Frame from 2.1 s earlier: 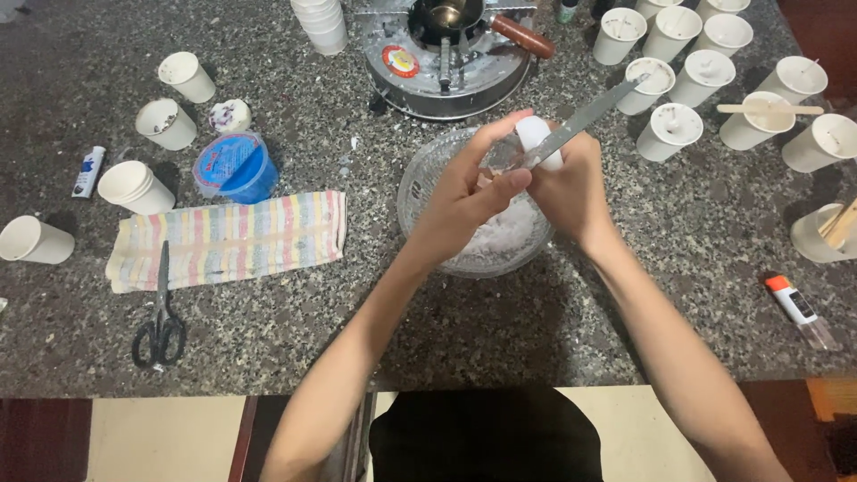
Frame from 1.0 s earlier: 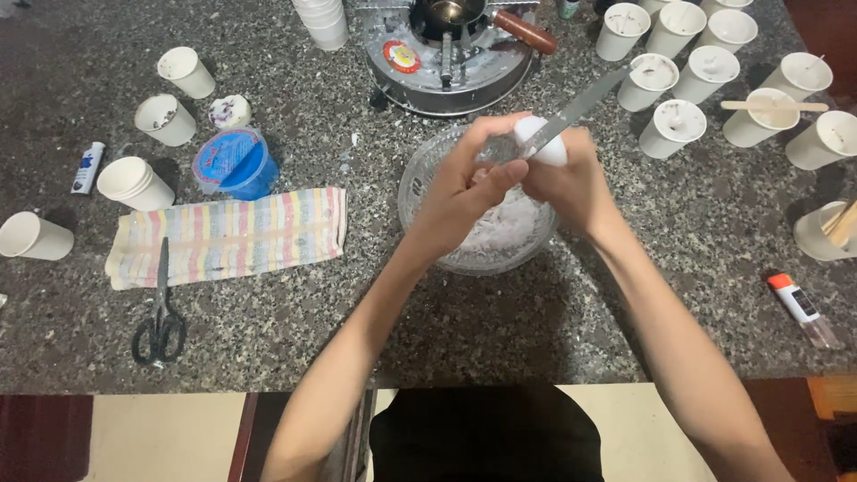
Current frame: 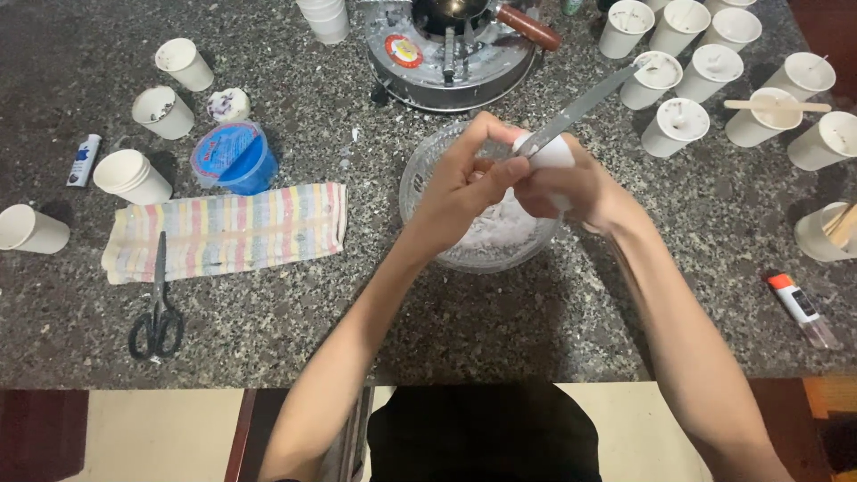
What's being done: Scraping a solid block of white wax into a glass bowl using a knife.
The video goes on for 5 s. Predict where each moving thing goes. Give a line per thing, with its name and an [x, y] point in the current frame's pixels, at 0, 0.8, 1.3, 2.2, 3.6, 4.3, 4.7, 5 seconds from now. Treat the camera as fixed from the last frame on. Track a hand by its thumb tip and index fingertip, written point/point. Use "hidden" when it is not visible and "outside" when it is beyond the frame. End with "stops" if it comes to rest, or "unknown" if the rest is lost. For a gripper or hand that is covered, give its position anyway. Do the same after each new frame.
knife with orange handle: [538, 139] [498, 119] [482, 108] [524, 122] [520, 114] [519, 111] [530, 121] [521, 118]
left hand: [528, 153]/[529, 135] [493, 137]/[504, 123] [492, 129]/[497, 100] [506, 148]/[521, 105] [501, 143]/[517, 109] [500, 140]/[516, 114] [514, 153]/[528, 104] [504, 146]/[516, 126]
right hand: [518, 191]/[518, 188] [539, 99]/[512, 134] [540, 103]/[514, 130] [524, 124]/[523, 131] [520, 121]/[516, 133] [517, 126]/[517, 139] [534, 124]/[528, 121] [525, 128]/[524, 136]

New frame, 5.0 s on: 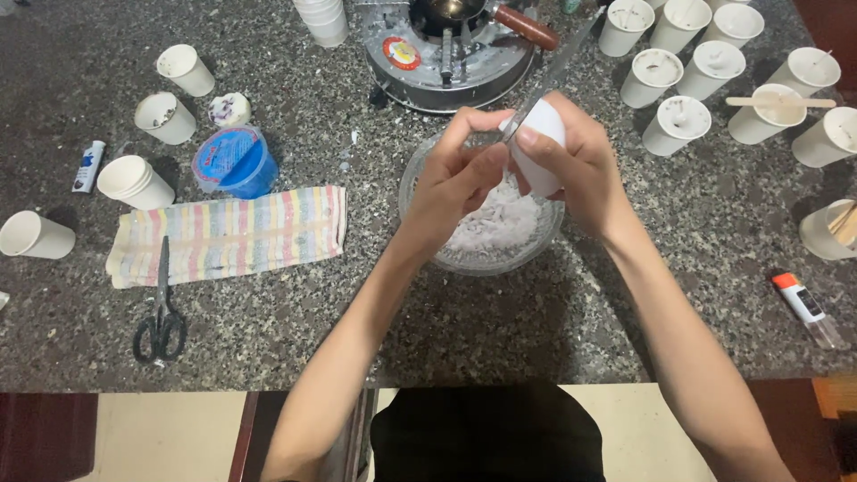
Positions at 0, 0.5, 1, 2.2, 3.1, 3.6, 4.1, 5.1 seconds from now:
left hand: [500, 148]/[513, 127] [510, 153]/[523, 108] [491, 140]/[505, 127] [511, 154]/[522, 117] [491, 140]/[503, 126] [500, 147]/[509, 136] [510, 150]/[522, 124] [489, 132]/[500, 113]
right hand: [522, 130]/[521, 138] [529, 128]/[530, 128] [500, 141]/[501, 150] [533, 123]/[520, 117] [511, 138]/[511, 147] [521, 132]/[513, 139] [532, 126]/[532, 133] [525, 128]/[517, 136]

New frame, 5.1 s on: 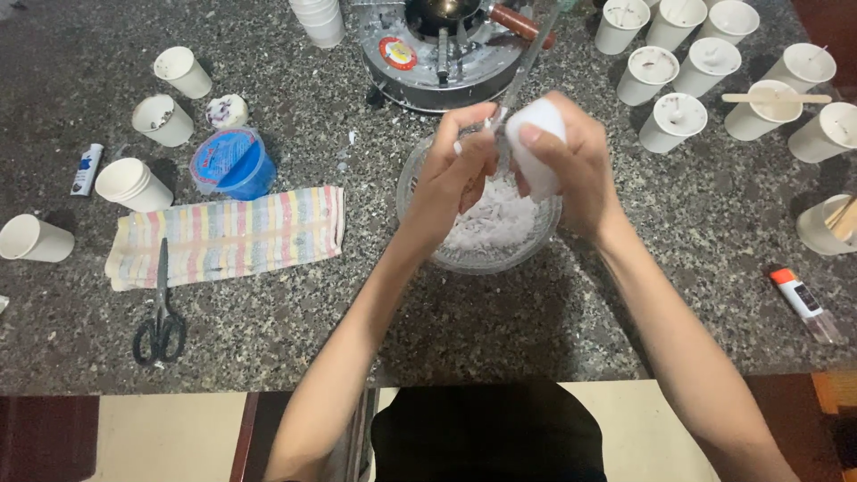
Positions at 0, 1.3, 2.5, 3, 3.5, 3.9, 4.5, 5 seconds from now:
knife with orange handle: [502, 112] [526, 122] [531, 117] [536, 117] [532, 118] [483, 131] [501, 106] [519, 127]
white wax block: [537, 143] [589, 107] [590, 107] [596, 106] [591, 113] [563, 128] [531, 136] [555, 131]
left hand: [485, 132]/[496, 112] [351, 133]/[332, 103] [339, 143]/[336, 112] [347, 119]/[336, 71] [527, 168]/[507, 117] [487, 150]/[491, 119] [481, 147]/[495, 100] [505, 161]/[515, 109]
right hand: [521, 127]/[513, 135] [535, 122]/[567, 106] [539, 120]/[568, 105] [544, 118]/[572, 100] [537, 120]/[567, 110] [509, 127]/[544, 123] [528, 113]/[507, 107] [525, 125]/[540, 119]

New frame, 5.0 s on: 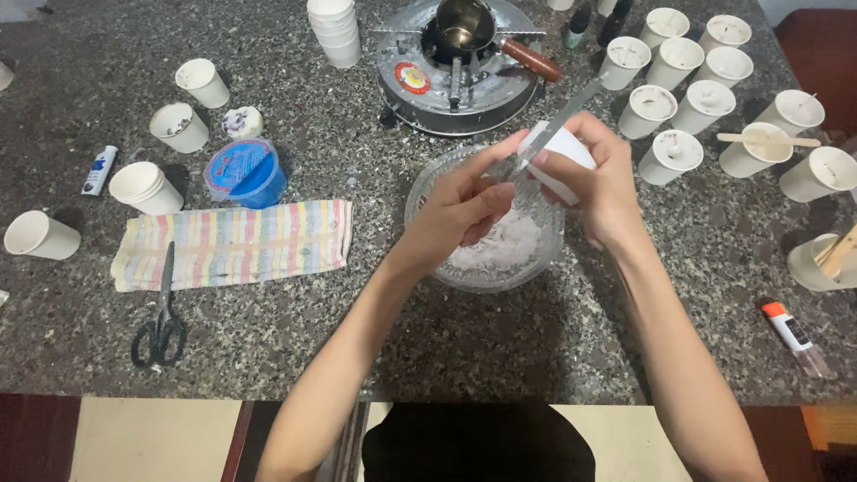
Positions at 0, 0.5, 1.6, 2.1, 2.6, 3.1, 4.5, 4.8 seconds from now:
white wax block: [560, 159] [558, 159] [549, 159] [556, 158] [554, 159] [561, 157] [549, 172] [544, 177]
left hand: [511, 185]/[523, 136] [507, 180]/[524, 145] [501, 173]/[514, 161] [507, 181]/[520, 158] [508, 181]/[521, 161] [515, 187]/[529, 158] [514, 189]/[525, 140] [508, 185]/[518, 143]
right hand: [532, 152]/[545, 147] [526, 155]/[545, 144] [505, 167]/[534, 143] [523, 161]/[543, 144] [521, 162]/[543, 148] [528, 161]/[556, 142] [552, 149]/[535, 141] [543, 149]/[530, 137]

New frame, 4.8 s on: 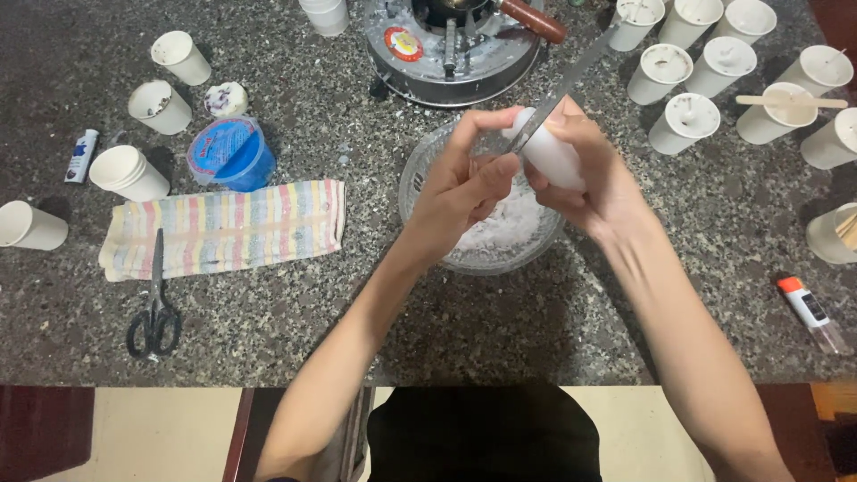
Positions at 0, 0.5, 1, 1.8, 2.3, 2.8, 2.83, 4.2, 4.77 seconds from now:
knife with orange handle: [526, 131] [541, 131] [516, 122] [545, 133] [545, 131] [540, 130] [537, 132] [523, 119] [504, 107]
white wax block: [549, 149] [555, 139] [544, 157] [558, 140] [558, 138] [553, 144] [552, 145] [550, 160] [570, 137]
left hand: [509, 159]/[520, 111] [518, 163]/[526, 101] [502, 144]/[523, 104] [523, 166]/[530, 91] [523, 166]/[532, 93] [521, 162]/[531, 101] [521, 161]/[531, 102] [509, 139]/[514, 130] [508, 134]/[505, 125]
right hand: [547, 117]/[533, 105] [556, 101]/[543, 130] [540, 116]/[544, 138] [559, 95]/[540, 121] [561, 94]/[546, 126] [554, 106]/[550, 120] [552, 107]/[548, 118] [534, 121]/[545, 145] [562, 96]/[554, 121]

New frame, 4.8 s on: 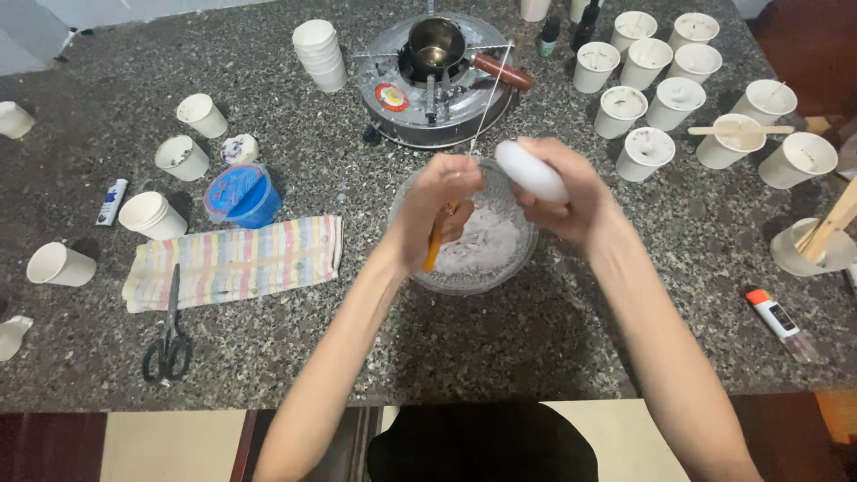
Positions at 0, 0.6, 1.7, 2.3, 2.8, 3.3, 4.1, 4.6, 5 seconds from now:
knife with orange handle: [471, 150] [444, 177] [457, 228] [482, 150] [462, 176] [471, 160] [520, 178] [514, 174] [526, 181]
white wax block: [532, 173] [542, 155] [561, 133] [561, 137] [548, 140] [545, 151] [557, 144] [541, 160] [554, 150]
left hand: [475, 173]/[474, 165] [465, 166]/[471, 153] [480, 211]/[496, 212] [461, 159]/[482, 129] [455, 160]/[494, 153] [456, 167]/[489, 157] [503, 194]/[491, 128] [498, 186]/[484, 122] [504, 196]/[490, 130]
right hand: [521, 139]/[517, 160] [537, 124]/[519, 151] [552, 112]/[551, 126] [584, 99]/[516, 132] [568, 105]/[511, 133] [570, 95]/[506, 143] [528, 140]/[536, 154] [510, 163]/[520, 169] [531, 154]/[537, 163]

